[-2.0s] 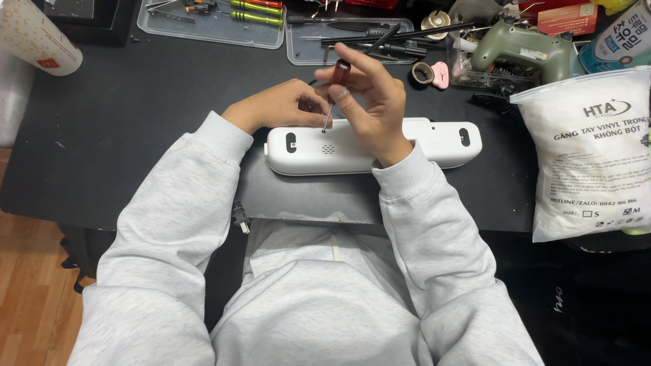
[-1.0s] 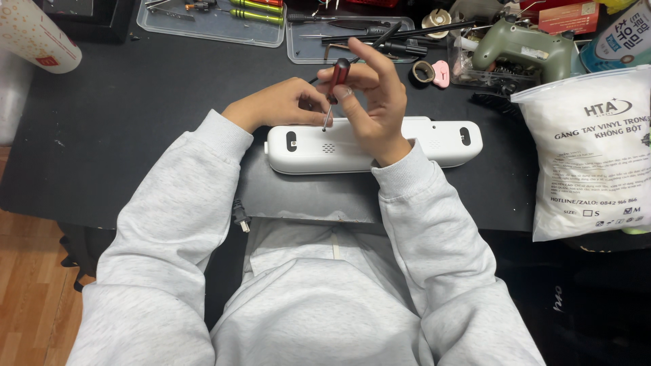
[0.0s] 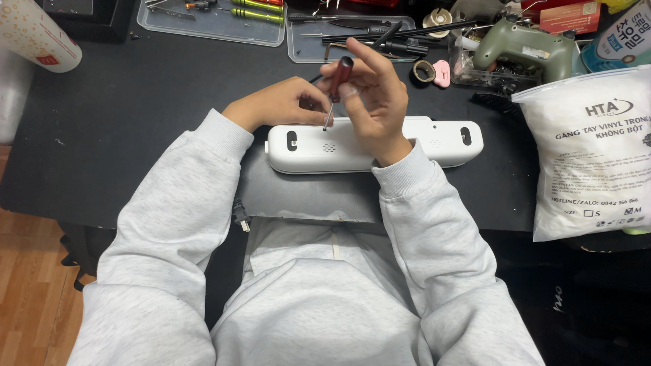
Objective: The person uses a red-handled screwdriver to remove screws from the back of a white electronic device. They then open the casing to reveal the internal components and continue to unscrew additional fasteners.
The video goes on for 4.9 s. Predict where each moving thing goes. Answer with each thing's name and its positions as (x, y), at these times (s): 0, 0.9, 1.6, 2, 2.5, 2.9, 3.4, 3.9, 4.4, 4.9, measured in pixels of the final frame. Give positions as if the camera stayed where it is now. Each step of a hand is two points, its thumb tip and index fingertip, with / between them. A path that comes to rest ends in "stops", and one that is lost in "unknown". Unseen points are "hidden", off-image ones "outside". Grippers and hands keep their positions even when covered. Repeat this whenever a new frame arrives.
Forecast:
right hand: (345, 83)/(352, 44) (351, 82)/(348, 54) (343, 85)/(358, 45) (336, 93)/(345, 64) (345, 84)/(352, 48) (323, 94)/(342, 60) (341, 91)/(347, 61) (345, 85)/(350, 51) (327, 92)/(343, 52) (325, 93)/(344, 64)

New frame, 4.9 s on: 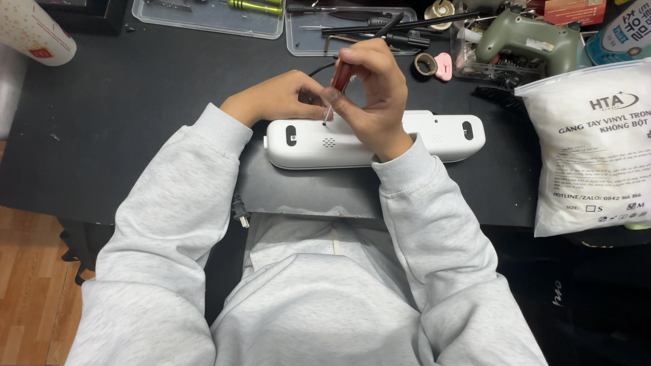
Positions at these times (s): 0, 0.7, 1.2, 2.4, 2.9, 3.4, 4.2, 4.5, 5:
right hand: (325, 86)/(344, 56) (328, 86)/(345, 45) (325, 89)/(345, 59) (341, 85)/(348, 50) (341, 75)/(361, 36) (337, 78)/(354, 42) (327, 87)/(344, 55) (345, 80)/(351, 33) (332, 82)/(352, 33)

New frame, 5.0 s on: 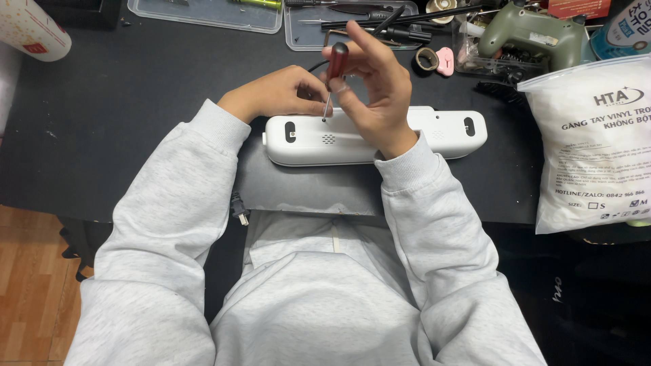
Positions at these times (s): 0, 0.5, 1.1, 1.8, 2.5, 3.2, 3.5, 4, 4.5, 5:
red-handled screwdriver: (335, 73) (347, 77) (347, 77) (412, 41) (390, 67) (390, 73) stops
right hand: (332, 78)/(353, 27) (343, 81)/(347, 51) (336, 83)/(350, 46) (412, 38)/outside (381, 66)/(396, 35) (378, 70)/(400, 41) (380, 71)/(401, 42) (377, 71)/(399, 41) (373, 74)/(392, 43) (371, 71)/(396, 38)

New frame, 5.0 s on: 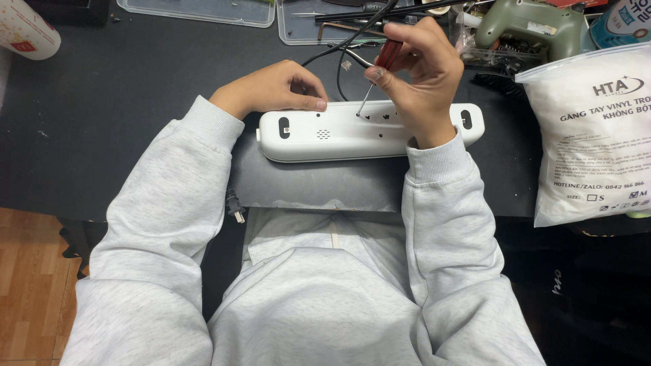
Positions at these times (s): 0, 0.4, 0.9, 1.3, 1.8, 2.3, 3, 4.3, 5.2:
right hand: (365, 65)/(389, 30) (370, 65)/(390, 19) (372, 74)/(385, 43) (376, 65)/(392, 31) (390, 66)/(394, 40) (390, 62)/(403, 26) (389, 63)/(397, 27) (388, 59)/(402, 21) (390, 66)/(401, 31)

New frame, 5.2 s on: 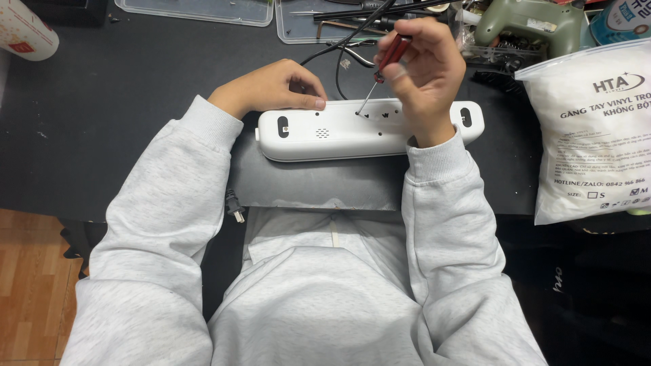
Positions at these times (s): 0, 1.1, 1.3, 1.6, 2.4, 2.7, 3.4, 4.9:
right hand: (389, 64)/(400, 29) (400, 58)/(406, 30) (378, 65)/(398, 33) (389, 56)/(406, 20) (378, 65)/(398, 35) (389, 58)/(402, 25) (388, 61)/(397, 34) (405, 58)/(398, 31)

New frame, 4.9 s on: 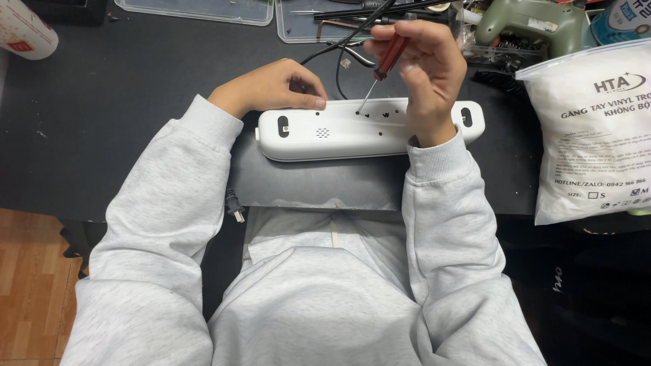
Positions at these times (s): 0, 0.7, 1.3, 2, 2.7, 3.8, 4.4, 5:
red-handled screwdriver: (387, 62) (399, 57) (410, 47) (406, 43) (408, 42) (417, 93) (439, 129) hidden
white electronic device: (370, 129) (370, 129) (370, 129) (370, 130) (370, 131) (374, 142) stops
left hand: (325, 107)/(325, 110) (325, 107)/(325, 110) (327, 101)/(329, 100) (323, 86)/(326, 77) (313, 107)/(323, 117) (328, 126)/(352, 116) (346, 118)/(370, 109) (316, 89)/(331, 95)
right hand: (406, 57)/(399, 30) (417, 44)/(422, 17) (430, 40)/(440, 15) (428, 38)/(442, 20) (428, 36)/(442, 18) (438, 91)/(447, 85) (440, 148)/(427, 139) (431, 127)/(409, 126)

